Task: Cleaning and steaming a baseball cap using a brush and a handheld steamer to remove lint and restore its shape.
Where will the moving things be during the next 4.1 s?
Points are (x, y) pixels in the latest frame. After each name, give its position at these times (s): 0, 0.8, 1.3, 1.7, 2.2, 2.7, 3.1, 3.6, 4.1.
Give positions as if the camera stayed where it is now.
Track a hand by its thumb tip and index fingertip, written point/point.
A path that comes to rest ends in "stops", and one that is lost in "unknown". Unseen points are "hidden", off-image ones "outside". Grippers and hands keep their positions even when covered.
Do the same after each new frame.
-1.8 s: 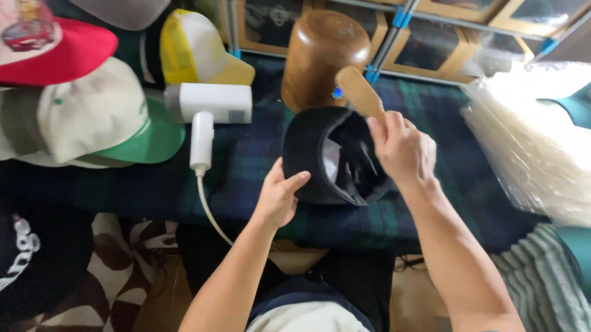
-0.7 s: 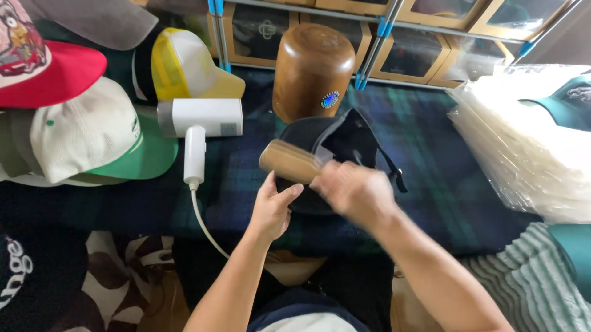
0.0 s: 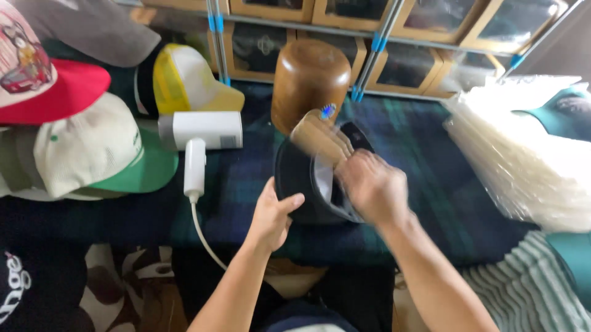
black baseball cap: (320, 177) (322, 170) (330, 161) (319, 151) (310, 158) (322, 163) (315, 178) (321, 176) (324, 176)
wooden brush: (323, 141) (357, 103) (322, 176) (350, 181) (385, 181) (352, 161) (375, 169) (327, 173) (320, 185)
left hand: (307, 196)/(293, 174) (298, 190)/(284, 169) (278, 163)/(280, 155) (272, 166)/(268, 161) (278, 177)/(266, 166) (282, 202)/(264, 159) (291, 221)/(293, 203) (293, 222)/(297, 203) (294, 225)/(299, 208)
right hand: (342, 166)/(350, 172) (368, 128)/(377, 141) (346, 189)/(357, 189) (365, 208)/(367, 203) (400, 208)/(399, 201) (376, 183)/(368, 172) (400, 188)/(403, 188) (341, 190)/(338, 186) (344, 194)/(340, 192)

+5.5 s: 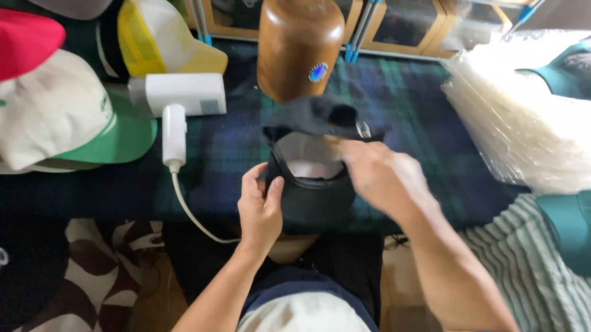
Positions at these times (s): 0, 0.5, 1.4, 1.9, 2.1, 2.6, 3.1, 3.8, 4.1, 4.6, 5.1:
black baseball cap: (316, 159) (314, 154) (310, 146) (309, 128) (313, 119) (300, 121) (299, 124) (300, 127) (299, 127) (298, 116) (289, 117)
wooden brush: (336, 146) (299, 156) (322, 150) (355, 140) (358, 132) (356, 134) (302, 164) (339, 131) (354, 143) (342, 143) (306, 139)
left hand: (275, 182)/(265, 169) (280, 181)/(273, 174) (305, 114)/(308, 103) (289, 158)/(247, 129) (271, 151)/(271, 141) (248, 138)/(243, 137) (245, 142)/(246, 146) (249, 144)/(242, 143) (247, 148)/(245, 149) (252, 112)/(243, 117) (245, 118)/(248, 115)
right hand: (350, 156)/(346, 151) (316, 171)/(315, 164) (343, 170)/(336, 158) (372, 155)/(370, 147) (373, 156)/(372, 142) (370, 157)/(368, 145) (324, 189)/(317, 188) (351, 156)/(349, 156) (369, 162)/(365, 151) (362, 168)/(358, 151) (330, 162)/(324, 149)

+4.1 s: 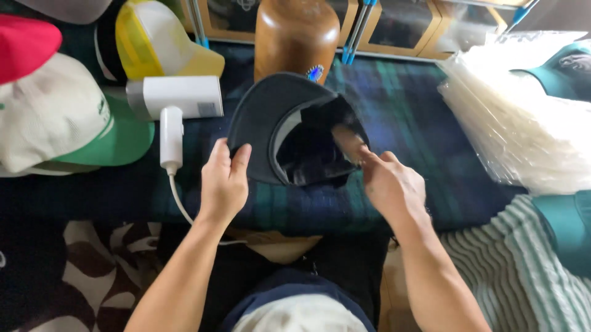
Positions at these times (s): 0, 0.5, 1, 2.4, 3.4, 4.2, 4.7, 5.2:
black baseball cap: (295, 129) (293, 119) (285, 119) (301, 140) (296, 145) (302, 143) (323, 110) (331, 97)
wooden brush: (350, 145) (338, 145) (302, 141) (309, 173) (329, 144) (299, 181) (320, 175) (336, 135)
left hand: (243, 151)/(241, 152) (247, 115)/(238, 120) (241, 120)/(244, 117) (257, 165)/(252, 158) (250, 172)/(246, 166) (257, 169)/(251, 164) (310, 69)/(303, 44) (308, 69)/(302, 64)
right hand: (365, 163)/(361, 152) (359, 169)/(354, 153) (326, 164)/(320, 151) (329, 199)/(321, 188) (345, 174)/(341, 160) (311, 205)/(303, 189) (347, 203)/(336, 181) (367, 172)/(361, 149)

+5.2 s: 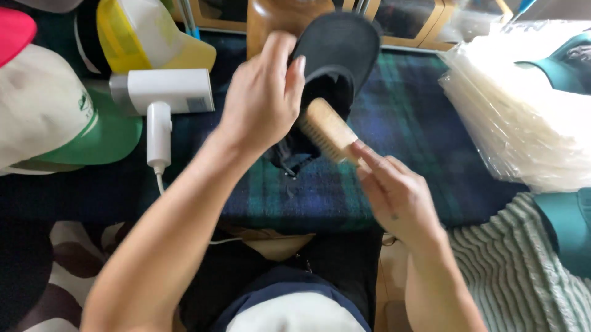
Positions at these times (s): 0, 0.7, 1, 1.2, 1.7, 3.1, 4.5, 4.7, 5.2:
black baseball cap: (325, 92) (323, 130) (329, 128) (322, 133) (324, 130) (321, 125) (330, 128) (327, 137) (329, 127)
wooden brush: (331, 133) (301, 186) (306, 174) (331, 138) (286, 185) (286, 179) (321, 177) (341, 136) (309, 163)
left hand: (300, 61)/(294, 56) (318, 84)/(314, 81) (322, 89)/(320, 84) (318, 88)/(314, 86) (315, 82)/(315, 77) (302, 79)/(306, 78) (316, 86)/(318, 78) (319, 88)/(319, 81) (310, 92)/(312, 87)
right hand: (364, 172)/(358, 148) (335, 210)/(319, 192) (337, 199)/(323, 178) (352, 163)/(343, 140) (317, 201)/(303, 196) (312, 203)/(307, 198) (347, 197)/(332, 191) (361, 166)/(355, 149) (326, 184)/(319, 179)

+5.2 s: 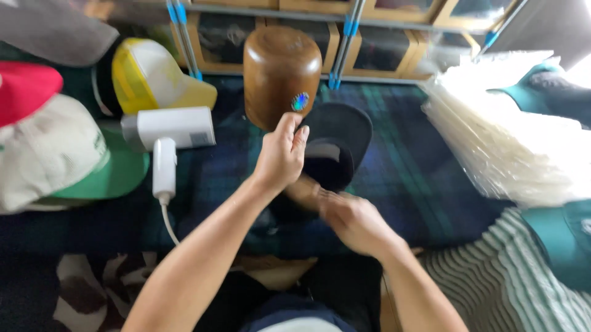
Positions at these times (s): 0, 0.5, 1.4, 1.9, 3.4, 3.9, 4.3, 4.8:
black baseball cap: (321, 159) (312, 143) (285, 183) (308, 166) (298, 186) (304, 191) stops
wooden brush: (306, 192) (306, 188) (346, 159) (349, 109) (313, 175) (329, 160) (337, 161) (327, 158)
left hand: (303, 129)/(305, 124) (269, 115)/(272, 115) (249, 223)/(240, 207) (260, 181)/(254, 173) (265, 206)/(261, 199) (269, 209)/(263, 203) (268, 209)/(263, 204) (270, 211)/(259, 199)
right hand: (322, 211)/(315, 206) (341, 219)/(329, 206) (361, 175)/(355, 165) (364, 138)/(364, 115) (319, 180)/(325, 179) (340, 173)/(347, 174) (351, 175)/(356, 176) (327, 181)/(328, 176)

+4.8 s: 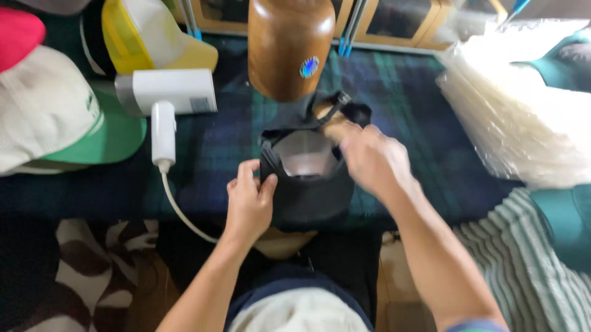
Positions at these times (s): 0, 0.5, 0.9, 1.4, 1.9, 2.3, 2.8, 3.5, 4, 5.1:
black baseball cap: (309, 159) (308, 155) (311, 154) (314, 149) (313, 150) (314, 147) (306, 129) (310, 125) (297, 131) (293, 142)
wooden brush: (336, 125) (291, 169) (300, 172) (320, 153) (363, 135) (352, 145) (397, 119) (314, 179) (343, 162) (347, 139)
left hand: (274, 178)/(264, 166) (272, 180)/(262, 168) (264, 171)/(262, 156) (290, 131)/(302, 113) (272, 134)/(279, 116) (288, 122)/(299, 104) (253, 142)/(249, 135) (274, 160)/(275, 154) (258, 161)/(260, 153) (273, 180)/(263, 162)
right hand: (335, 150)/(336, 145) (316, 181)/(303, 172) (327, 186)/(314, 175) (345, 172)/(343, 163) (380, 155)/(379, 143) (369, 172)/(369, 163) (414, 154)/(417, 134) (328, 209)/(331, 195) (361, 192)/(361, 179) (367, 164)/(364, 151)

